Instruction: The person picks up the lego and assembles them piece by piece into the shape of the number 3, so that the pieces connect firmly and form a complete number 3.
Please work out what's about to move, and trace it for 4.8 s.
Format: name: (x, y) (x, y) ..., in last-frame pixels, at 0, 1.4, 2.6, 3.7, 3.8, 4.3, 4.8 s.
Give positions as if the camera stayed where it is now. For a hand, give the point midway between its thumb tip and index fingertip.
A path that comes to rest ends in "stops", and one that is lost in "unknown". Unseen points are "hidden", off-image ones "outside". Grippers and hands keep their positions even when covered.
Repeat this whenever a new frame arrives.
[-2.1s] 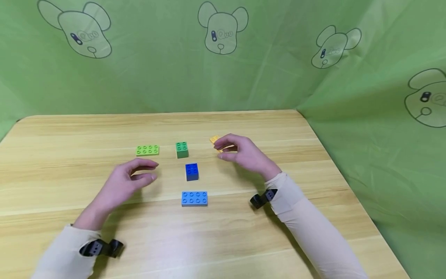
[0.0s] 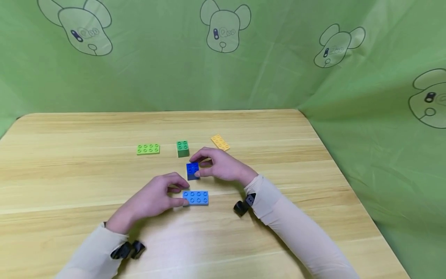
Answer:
dark blue square lego brick: (193, 171) (197, 168) (204, 167) (203, 176) (203, 177) (203, 183) (202, 187)
right hand: (204, 167) (208, 165) (215, 164) (214, 173) (213, 174) (213, 181) (212, 187)

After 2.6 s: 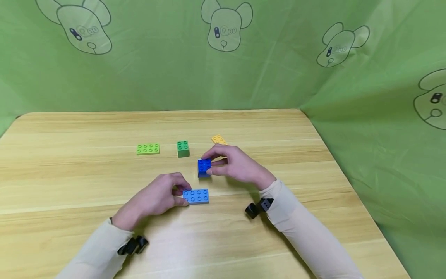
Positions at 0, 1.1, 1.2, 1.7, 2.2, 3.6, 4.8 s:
dark blue square lego brick: (204, 168) (203, 177) (203, 178) (203, 184) (202, 189) stops
left hand: (201, 196) (201, 196) (201, 196) (201, 196) (201, 197) (201, 197) (196, 183)
right hand: (216, 165) (214, 174) (213, 175) (213, 182) (212, 188) (213, 192) (212, 193)

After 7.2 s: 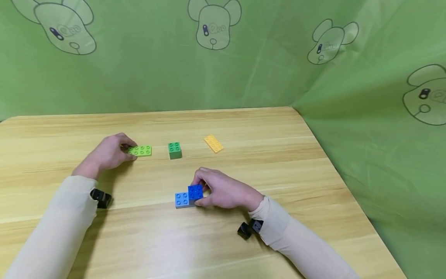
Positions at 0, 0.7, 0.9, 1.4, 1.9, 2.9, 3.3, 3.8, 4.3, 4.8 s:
lime green flat lego plate: (140, 151) (135, 152) (135, 152) (134, 156) (134, 158) (144, 165) (147, 168) (150, 171) (154, 174) (161, 177)
left hand: (149, 152) (145, 152) (144, 153) (144, 157) (143, 159) (152, 166) (155, 169) (159, 171) (161, 175) (169, 177)

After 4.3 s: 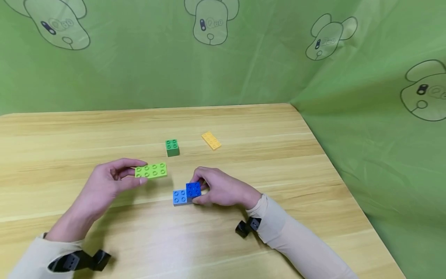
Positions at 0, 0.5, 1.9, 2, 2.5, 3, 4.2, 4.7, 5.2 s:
lime green flat lego plate: (151, 171) (159, 174) (177, 180) (179, 181) (184, 184) (184, 186) stops
left hand: (158, 172) (166, 175) (184, 180) (186, 181) (191, 184) (191, 187) (194, 189) stops

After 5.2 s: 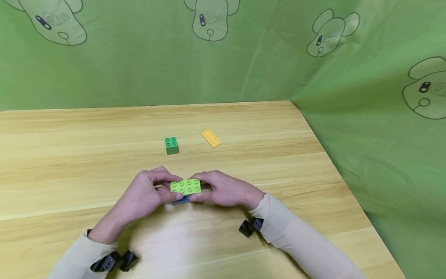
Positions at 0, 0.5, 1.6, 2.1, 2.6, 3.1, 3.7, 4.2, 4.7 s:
left hand: (194, 188) (193, 185) (173, 147) (173, 138) (178, 137) (179, 136) (183, 141) (184, 143) (182, 146)

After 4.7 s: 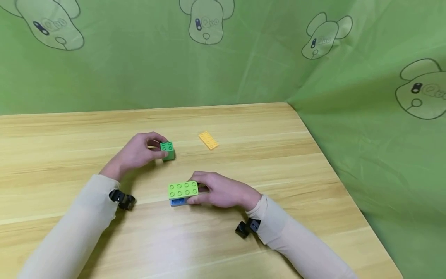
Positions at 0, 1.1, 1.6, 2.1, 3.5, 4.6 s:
green square lego brick: (167, 150) (165, 153) (163, 153) (173, 160) (188, 176) (191, 183)
left hand: (180, 149) (179, 150) (177, 151) (185, 157) (201, 176) (204, 184)

